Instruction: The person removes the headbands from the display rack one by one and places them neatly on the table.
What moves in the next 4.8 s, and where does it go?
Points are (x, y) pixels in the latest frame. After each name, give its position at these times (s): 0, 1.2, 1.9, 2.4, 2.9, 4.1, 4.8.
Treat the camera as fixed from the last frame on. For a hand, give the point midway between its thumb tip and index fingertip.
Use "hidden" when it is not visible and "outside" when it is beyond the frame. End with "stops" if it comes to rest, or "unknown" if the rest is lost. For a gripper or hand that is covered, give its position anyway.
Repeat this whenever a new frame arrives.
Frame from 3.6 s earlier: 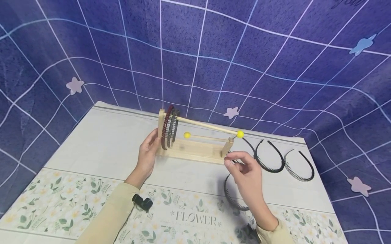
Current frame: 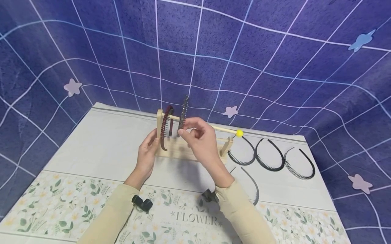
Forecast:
black toothed headband: (183, 117) (211, 114) (235, 117) (247, 118) (253, 126) (260, 152) (272, 168)
right hand: (177, 128) (208, 128) (233, 129) (244, 131) (249, 137) (264, 164) (279, 184)

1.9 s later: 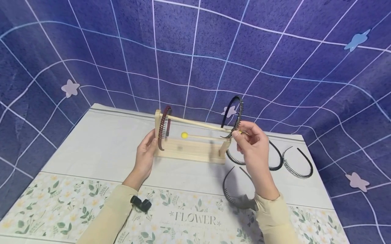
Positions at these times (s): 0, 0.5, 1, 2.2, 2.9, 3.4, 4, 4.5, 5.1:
black toothed headband: (233, 117) (245, 118) (251, 125) (258, 152) (270, 167) (277, 179) (279, 191) (277, 193) (276, 194)
right hand: (230, 129) (242, 130) (247, 137) (262, 163) (277, 183) (286, 193) (289, 205) (285, 207) (284, 208)

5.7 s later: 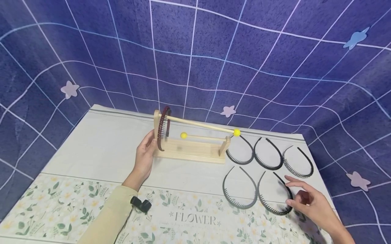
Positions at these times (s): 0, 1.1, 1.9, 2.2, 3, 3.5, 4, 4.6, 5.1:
right hand: (282, 193) (253, 180) (229, 166) (214, 163) (185, 152) (176, 143) (165, 137) (153, 130) (154, 129)

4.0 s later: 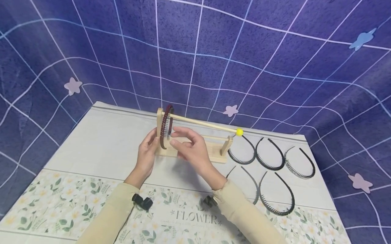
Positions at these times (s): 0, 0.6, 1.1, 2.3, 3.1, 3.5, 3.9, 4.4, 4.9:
dark red toothed headband: (166, 125) (166, 124) (167, 125) (174, 115) (192, 116) (200, 117) (210, 118) (221, 120) (231, 123)
right hand: (168, 135) (156, 129) (157, 128) (165, 121) (185, 119) (193, 119) (206, 119) (218, 121) (229, 123)

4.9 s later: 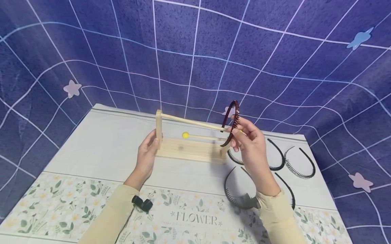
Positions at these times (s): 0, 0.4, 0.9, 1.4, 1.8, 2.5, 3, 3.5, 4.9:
dark red toothed headband: (230, 123) (237, 125) (244, 129) (256, 136) (262, 142) (278, 147) (277, 155) (283, 168) (314, 197)
right hand: (228, 124) (237, 125) (243, 129) (253, 138) (262, 146) (279, 158) (283, 172) (287, 185) (324, 218)

